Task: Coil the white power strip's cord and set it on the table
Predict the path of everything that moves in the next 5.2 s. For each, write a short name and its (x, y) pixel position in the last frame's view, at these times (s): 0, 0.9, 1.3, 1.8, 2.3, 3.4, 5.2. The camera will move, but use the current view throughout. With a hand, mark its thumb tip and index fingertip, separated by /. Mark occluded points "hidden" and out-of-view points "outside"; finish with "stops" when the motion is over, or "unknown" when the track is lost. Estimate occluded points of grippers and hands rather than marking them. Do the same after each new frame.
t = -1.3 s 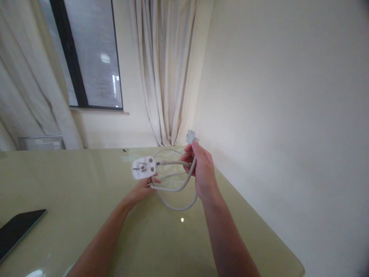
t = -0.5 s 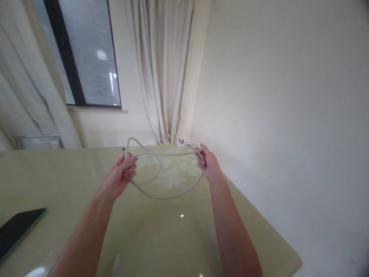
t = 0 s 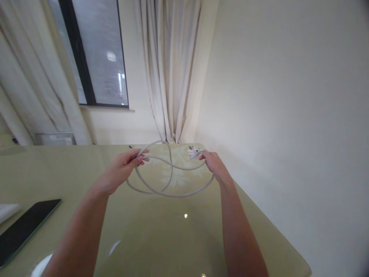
white power strip with cord: (195, 154) (170, 144) (168, 153) (156, 155) (150, 142) (114, 148) (33, 100)
left hand: (148, 158)/(149, 154) (149, 153)/(150, 149) (154, 149)/(157, 163) (171, 158)/(174, 159) (156, 147)/(159, 153) (124, 152)/(126, 150) unknown

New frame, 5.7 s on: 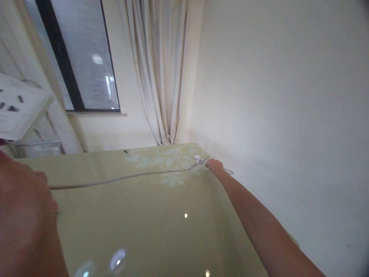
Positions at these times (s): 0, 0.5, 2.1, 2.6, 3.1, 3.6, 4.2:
white power strip with cord: (21, 108) (133, 125) (180, 144) (170, 144) (160, 194) (198, 232) (232, 187)
right hand: (201, 165)/(203, 161) (174, 160)/(173, 162) (168, 152)/(176, 159) (165, 165)/(164, 143) (166, 167)/(158, 159) (173, 206)/(178, 195) (217, 165)/(212, 169)

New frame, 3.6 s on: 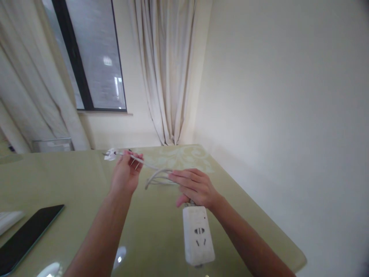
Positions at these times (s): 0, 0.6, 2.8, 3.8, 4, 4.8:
white power strip with cord: (198, 235) (235, 191) (182, 138) (182, 135) (192, 127) (188, 134)
left hand: (131, 152)/(132, 156) (98, 145)/(107, 154) unknown
right hand: (174, 206)/(180, 197) (220, 168)/(215, 172) (173, 151)/(164, 164) (190, 141)/(185, 150) (199, 139)/(194, 147) (202, 141)/(197, 146)

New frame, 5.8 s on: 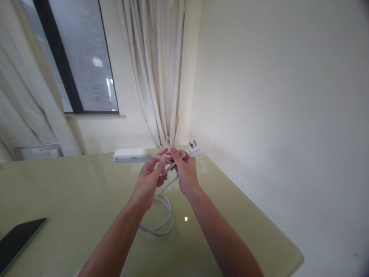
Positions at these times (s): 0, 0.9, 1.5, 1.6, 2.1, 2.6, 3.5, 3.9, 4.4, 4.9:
white power strip with cord: (130, 155) (112, 165) (91, 166) (86, 163) (120, 165) (107, 165) (152, 154) (162, 151) (171, 163) (180, 185)
left hand: (168, 157)/(169, 157) (171, 160)/(162, 161) (153, 151)/(145, 152) (150, 150)/(144, 152) (148, 151)/(149, 160) (131, 159)/(123, 161) (145, 154)/(145, 168) (146, 153)/(142, 167) (155, 160)/(157, 163) (178, 184)/(175, 179)
right hand: (173, 147)/(167, 155) (174, 149)/(173, 159) (167, 167)/(156, 166) (164, 167)/(157, 169) (148, 183)/(148, 171) (138, 205)/(151, 206) (181, 146)/(180, 163) (198, 138)/(194, 154) (202, 141)/(195, 162) (204, 140)/(197, 159)

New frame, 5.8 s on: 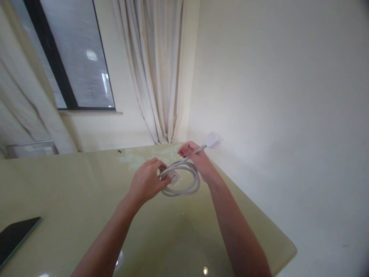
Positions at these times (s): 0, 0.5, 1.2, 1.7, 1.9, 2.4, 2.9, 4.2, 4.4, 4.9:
white power strip with cord: (172, 176) (173, 173) (165, 168) (167, 163) (167, 164) (165, 165) (162, 167) (158, 169) (163, 170) (169, 156)
left hand: (166, 175)/(165, 173) (162, 169)/(159, 155) (154, 165)/(150, 156) (156, 165)/(156, 159) (155, 164)/(154, 159) (158, 168)/(158, 157) (154, 162)/(156, 158) (154, 162)/(155, 161) (159, 162)/(159, 160) (157, 153)/(152, 154)
right hand: (180, 147)/(180, 153) (172, 158)/(172, 156) (170, 163)/(170, 160) (176, 160)/(171, 160) (177, 165)/(170, 163) (174, 163)/(169, 162) (175, 170)/(168, 170) (171, 159)/(169, 158) (172, 156)/(171, 151) (165, 168)/(162, 160)

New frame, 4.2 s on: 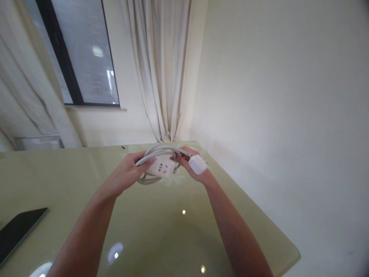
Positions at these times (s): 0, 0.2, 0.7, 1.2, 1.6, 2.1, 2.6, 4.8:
white power strip with cord: (162, 167) (167, 168) (173, 155) (179, 149) (213, 141) (192, 152) (150, 162) (125, 160)
left hand: (158, 159)/(159, 158) (163, 160)/(164, 158) (161, 151)/(156, 152) (165, 153)/(163, 155) (165, 167)/(160, 163) (157, 165)/(159, 166) (122, 178)/(125, 179) (97, 144)/(106, 147)
right hand: (175, 158)/(173, 156) (176, 154)/(175, 149) (169, 166)/(166, 158) (164, 161)/(164, 156) (193, 142)/(196, 141) (181, 156)/(184, 155) (146, 177)/(154, 166) (161, 187)/(160, 184)

